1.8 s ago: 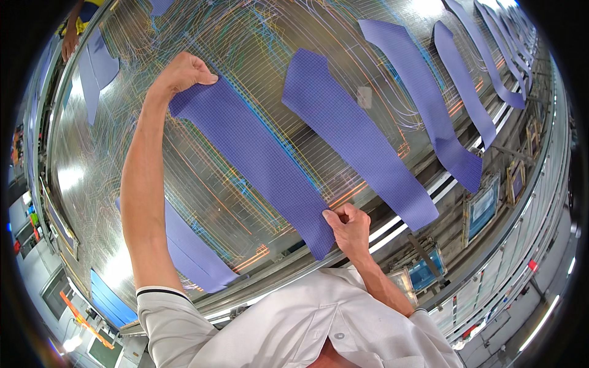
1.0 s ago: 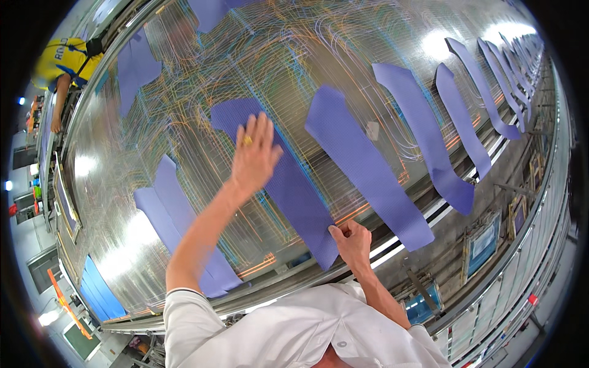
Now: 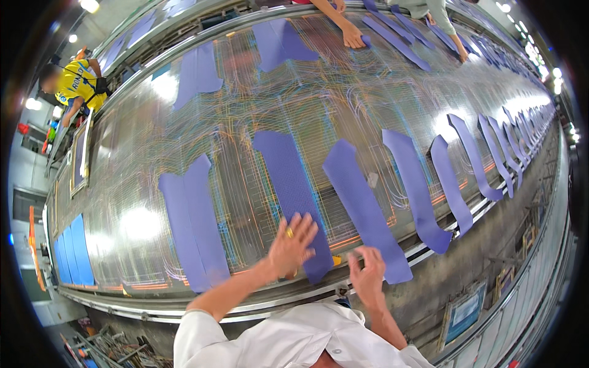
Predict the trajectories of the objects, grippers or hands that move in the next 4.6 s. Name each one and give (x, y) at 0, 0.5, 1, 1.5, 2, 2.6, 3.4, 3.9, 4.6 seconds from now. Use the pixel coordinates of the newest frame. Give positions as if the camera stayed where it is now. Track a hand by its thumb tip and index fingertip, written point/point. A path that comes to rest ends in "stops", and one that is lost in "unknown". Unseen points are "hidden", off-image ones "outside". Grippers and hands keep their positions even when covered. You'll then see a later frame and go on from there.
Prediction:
purple fabric panel: (361, 204) (361, 206) (354, 214) (355, 212) (347, 203) (346, 201) (333, 195) stops
left hand: (314, 250)/(313, 226) (343, 279)/(340, 265) (356, 252)/(356, 247) (371, 267)/(364, 273) (358, 254)/(353, 260) (357, 258)/(356, 263) (344, 258)/(348, 259) stops
right hand: (351, 257)/(357, 251) (379, 226)/(388, 219) (358, 227)/(356, 224) (335, 158)/(335, 157) (343, 129)/(339, 126) (328, 136)/(329, 134) (302, 126)/(306, 125) stops

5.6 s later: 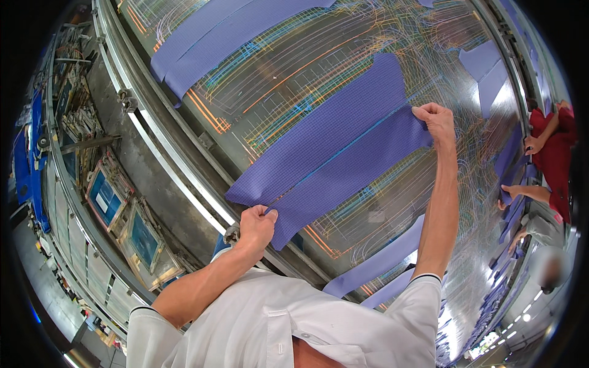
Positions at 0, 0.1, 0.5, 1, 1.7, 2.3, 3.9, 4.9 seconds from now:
purple fabric panel: (341, 178) (341, 178) (347, 171) (346, 170) (347, 171) (346, 171) (348, 179) (355, 179)
left hand: (275, 211)/(276, 217) (275, 211)/(276, 216) (274, 212)/(274, 216) (273, 212)/(274, 216) (273, 211)/(274, 216) (275, 212)/(276, 215) (275, 206)/(274, 211) (273, 227)/(265, 208)
right hand: (414, 108)/(417, 112) (414, 109)/(417, 112) (413, 109)/(416, 111) (411, 110)/(415, 112) (412, 109)/(415, 112) (413, 108)/(417, 112) (379, 119)/(399, 94) (294, 167)/(304, 130)

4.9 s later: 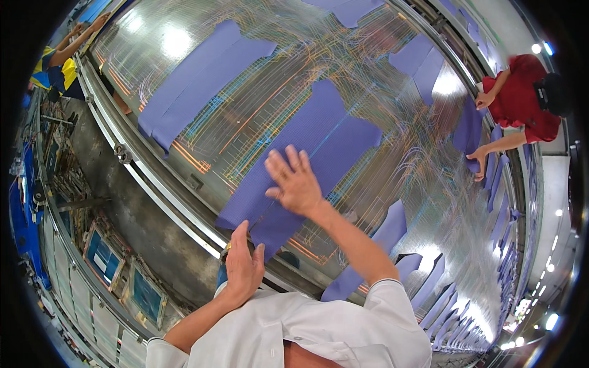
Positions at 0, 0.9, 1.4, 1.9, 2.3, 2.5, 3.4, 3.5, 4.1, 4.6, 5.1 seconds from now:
left hand: (259, 244)/(250, 229) (256, 270)/(257, 263) (202, 278)/(202, 278) (182, 270)/(186, 271) (151, 251)/(154, 252) (149, 247)/(152, 247) (90, 185)/(93, 186) (88, 181)/(91, 183) (57, 152)/(60, 154) (37, 147)/(40, 146) (41, 145)/(45, 149)
right hand: (268, 192)/(269, 160) (267, 265)/(259, 250) (239, 259)/(236, 245) (163, 245)/(161, 233) (133, 229)/(133, 219) (117, 202)/(119, 195) (75, 144)/(79, 138) (72, 140)/(76, 134) (45, 136)/(46, 136) (32, 120)/(33, 117) (31, 129)/(27, 126)

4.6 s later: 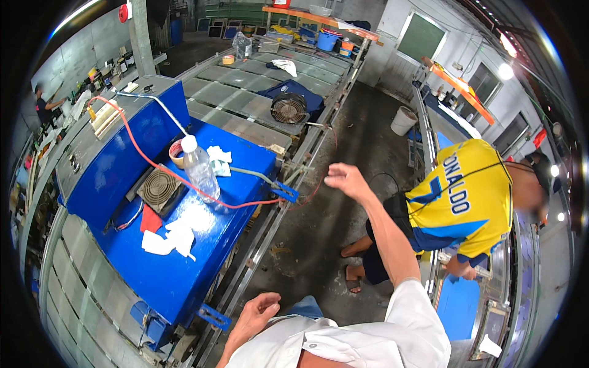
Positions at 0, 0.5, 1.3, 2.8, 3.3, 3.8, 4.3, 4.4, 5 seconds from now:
round black fan with wire grille: (289, 108) (289, 108) (288, 106) (373, 205) (361, 257) (393, 282) (425, 319) (431, 319) (446, 311)
left hand: (278, 307)/(278, 298) (277, 276)/(271, 276) (288, 264)/(281, 266) (366, 226)/(356, 195) (346, 271)/(357, 249) (378, 289)/(388, 269) (429, 307)/(441, 297) (436, 307)/(446, 299) (446, 299)/(443, 292)
right hand: (326, 182)/(329, 168) (296, 116)/(301, 97) (293, 114)/(296, 101) (368, 195)/(376, 203) (362, 246)/(362, 259) (391, 302)/(391, 310) (410, 337)/(408, 336) (417, 337)/(413, 336) (438, 325)/(435, 327)

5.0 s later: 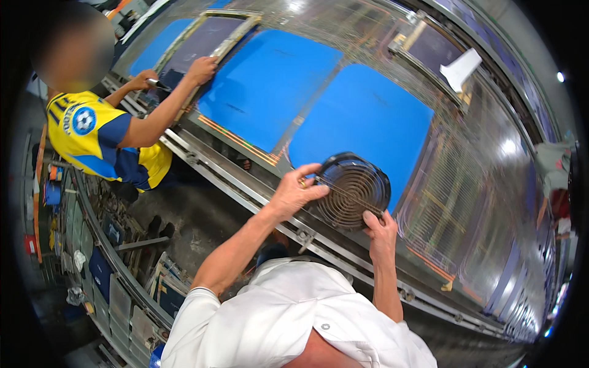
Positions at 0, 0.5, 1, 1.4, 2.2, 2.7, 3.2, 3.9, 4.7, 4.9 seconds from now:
round black fan with wire grille: (352, 192) (359, 199) (350, 195) (341, 196) (334, 190) (331, 191) (337, 192) (336, 194) (312, 193) (312, 199)
left hand: (328, 189)/(319, 167) (328, 192)/(332, 173) (315, 194)/(322, 170) (308, 196)/(312, 171) (301, 189)/(306, 168) (297, 191)/(303, 169) (304, 191)/(308, 170) (304, 192)/(307, 171) (274, 194)/(280, 178) (273, 199)/(278, 175)
right hand: (368, 213)/(369, 207) (373, 221)/(378, 216) (362, 218)/(372, 204) (355, 216)/(368, 202) (348, 210)/(360, 198) (345, 212)/(360, 196) (350, 212)/(363, 198) (350, 213)/(363, 202) (324, 217)/(351, 198) (327, 224)/(358, 202)

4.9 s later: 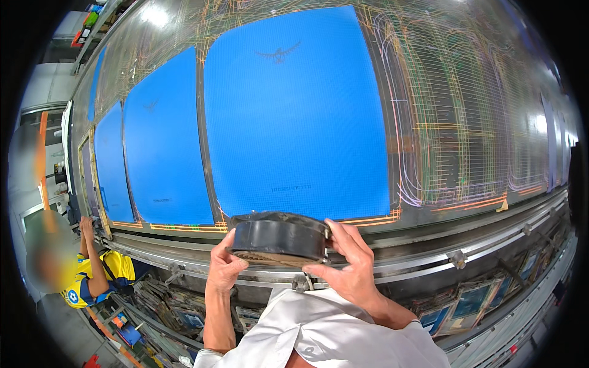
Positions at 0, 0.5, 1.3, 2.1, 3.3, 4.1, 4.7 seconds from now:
round black fan with wire grille: (279, 241) (275, 241) (276, 241) (278, 244) (281, 212) (307, 213) (314, 206)
left hand: (247, 263)/(239, 228) (244, 263)/(238, 226) (242, 266)/(232, 226) (243, 269)/(233, 228) (232, 234)/(231, 198) (269, 230)/(267, 194) (275, 225)/(272, 191)
right hand: (307, 268)/(328, 218) (301, 270)/(326, 221) (303, 271)/(326, 221) (301, 278)/(327, 228) (313, 238)/(330, 196) (334, 233)/(346, 209) (344, 224)/(355, 198)

